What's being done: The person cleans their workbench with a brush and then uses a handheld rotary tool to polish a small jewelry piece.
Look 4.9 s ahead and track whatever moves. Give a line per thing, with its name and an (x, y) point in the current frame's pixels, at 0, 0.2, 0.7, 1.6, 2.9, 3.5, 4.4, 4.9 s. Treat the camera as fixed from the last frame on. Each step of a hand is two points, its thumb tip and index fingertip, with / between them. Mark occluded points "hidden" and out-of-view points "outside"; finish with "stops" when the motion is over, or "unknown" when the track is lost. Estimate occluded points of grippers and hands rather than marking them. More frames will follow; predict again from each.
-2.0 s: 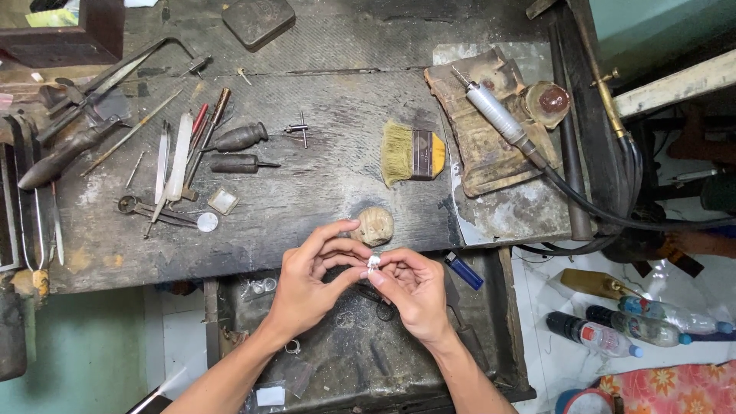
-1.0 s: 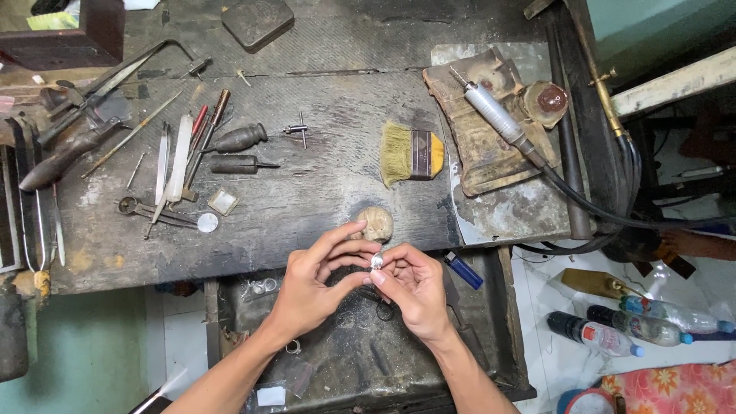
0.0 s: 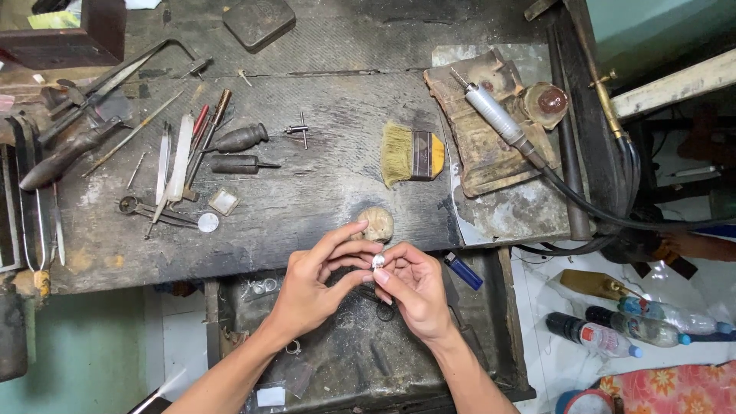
left hand: (371, 275)/(364, 224) (369, 270)/(365, 225) (368, 269)/(365, 229) (373, 274)/(370, 232) (371, 273)/(365, 224) (369, 272)/(361, 223) (370, 269)/(365, 235) (367, 266)/(366, 245)
right hand: (375, 273)/(377, 268) (376, 271)/(376, 269) (377, 271)/(373, 266) (377, 269)/(373, 270) (376, 269)/(372, 265) (374, 269)/(372, 264) (422, 225)/(426, 209) (500, 129)/(526, 113)

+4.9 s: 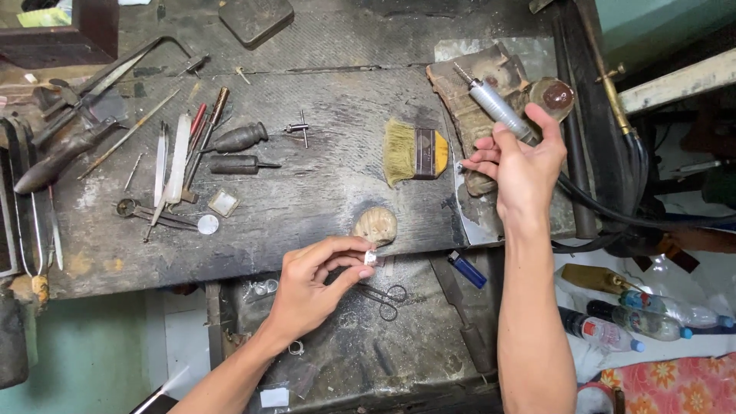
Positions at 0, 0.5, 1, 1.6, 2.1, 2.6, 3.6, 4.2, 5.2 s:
small silver ring: (369, 259) (370, 261) (367, 261) (369, 263) (362, 250) (332, 232) (332, 232) (332, 232) (384, 209)
silver rotary tool handpiece with black flexible shaft: (501, 112) (499, 110) (496, 151) (487, 224) (496, 227) (500, 255) (453, 270) (470, 261) (472, 246)
white wax stick: (178, 159) (178, 159) (178, 159) (178, 159) (178, 159) (178, 159) (367, 247) (205, 168) (205, 168)
left hand: (370, 269)/(369, 248) (370, 275)/(367, 254) (368, 275)/(367, 252) (370, 272)/(367, 255) (359, 258)/(360, 244) (242, 195)/(226, 179) (361, 282)/(363, 264) (282, 219)/(266, 192) (378, 211)/(380, 214)
right hand: (504, 127)/(531, 110) (494, 123)/(512, 109) (507, 149)/(506, 144) (482, 212)/(524, 220) (480, 219)/(526, 232) (484, 245)/(518, 242) (437, 269)/(468, 260) (456, 258)/(487, 248) (455, 247)/(491, 239)

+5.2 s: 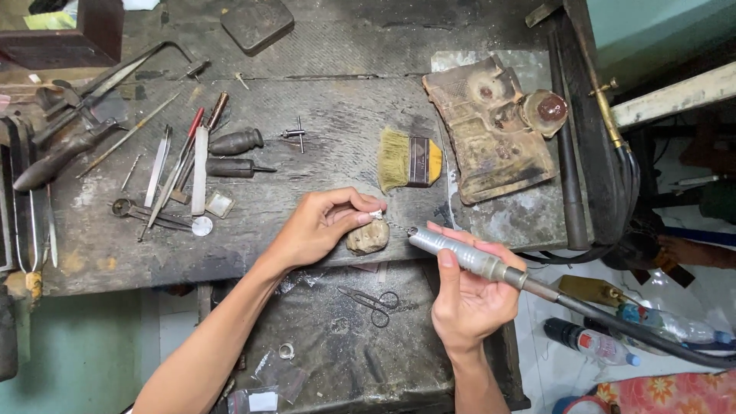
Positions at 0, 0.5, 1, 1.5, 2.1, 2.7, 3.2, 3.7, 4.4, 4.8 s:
silver rotary tool handpiece with black flexible shaft: (458, 253) (446, 248) (444, 248) (442, 248) (440, 250) (440, 248) (441, 247) (443, 244) (458, 257) (462, 259)
left hand: (370, 216)/(371, 220) (370, 217)/(365, 222) (369, 217)/(363, 221) (369, 216)/(364, 222) (371, 216)/(361, 222) (371, 216)/(360, 224) (373, 217)/(367, 225) (375, 219)/(368, 224) (370, 208)/(377, 204) (370, 211)/(376, 200)
right hand: (443, 254)/(478, 247) (429, 248)/(461, 243) (428, 248)/(459, 243) (424, 246)/(456, 242) (415, 244)/(442, 235) (417, 244)/(443, 238) (414, 240)/(442, 234) (418, 239)/(443, 233) (439, 253)/(467, 246) (448, 254)/(474, 247)

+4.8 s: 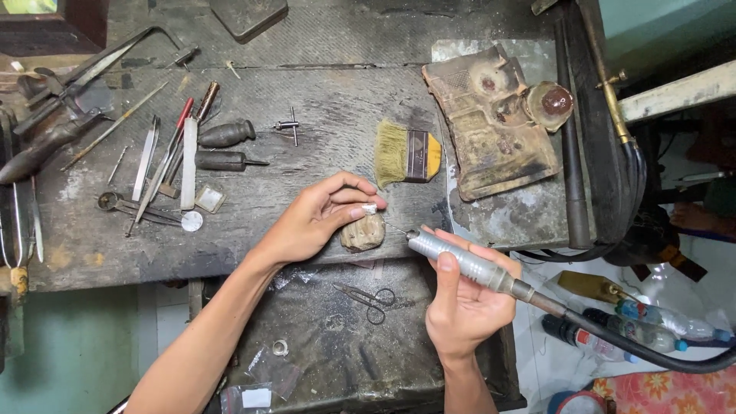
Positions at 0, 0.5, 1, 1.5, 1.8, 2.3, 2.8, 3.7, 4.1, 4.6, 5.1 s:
silver rotary tool handpiece with black flexible shaft: (459, 260) (459, 260) (457, 258) (437, 250) (435, 250) (424, 253) (426, 252) (433, 254) (462, 265) (460, 262) (458, 260)
left hand: (364, 208)/(371, 196) (360, 214)/(356, 191) (361, 215)/(366, 199) (361, 213)/(359, 216) (363, 214)/(360, 216) (363, 213)/(351, 217) (363, 212)/(351, 218) (365, 216)/(363, 217) (361, 215)/(365, 194) stops
right hand: (444, 255)/(472, 248) (445, 254)/(474, 248) (442, 254)/(472, 248) (420, 246)/(449, 239) (417, 246)/(446, 240) (398, 244)/(427, 237) (398, 244)/(426, 236) (404, 241)/(434, 234) (440, 258)/(467, 251) stops

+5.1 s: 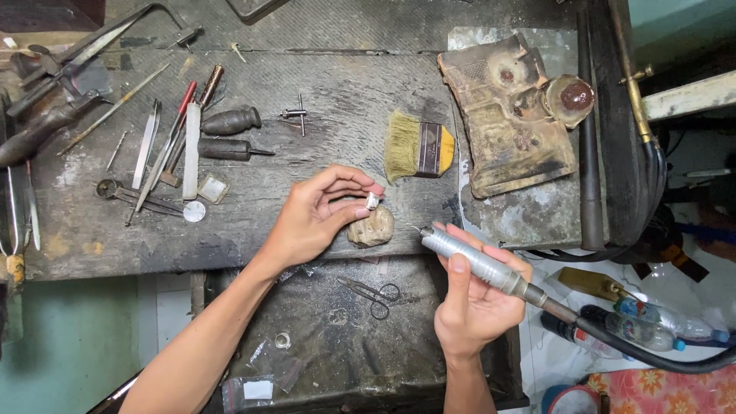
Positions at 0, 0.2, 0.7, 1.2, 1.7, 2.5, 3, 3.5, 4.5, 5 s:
small silver ring: (373, 201) (379, 206) (381, 207) (381, 208) (381, 210) (381, 209) (381, 208) (397, 255) (393, 256) (390, 248)
silver rotary tool handpiece with black flexible shaft: (473, 261) (466, 258) (456, 248) (450, 250) (445, 252) (442, 252) (469, 268) (453, 295) (442, 297) (441, 297)
left hand: (371, 213)/(371, 187) (372, 209)/(379, 201) (375, 210)/(366, 213) (375, 210)/(368, 214) (376, 213)/(374, 215) (377, 213)/(374, 216) (376, 212)/(376, 211) (393, 269)/(399, 247) (387, 271)/(390, 231) (382, 258)/(391, 237)
right hand: (456, 256)/(486, 250) (450, 255)/(480, 250) (438, 242)/(469, 236) (421, 240)/(455, 234) (411, 240)/(443, 232) (405, 238)/(434, 231) (437, 249)/(462, 245) (415, 268)/(447, 277) (405, 280)/(443, 287) (405, 277)/(441, 287)

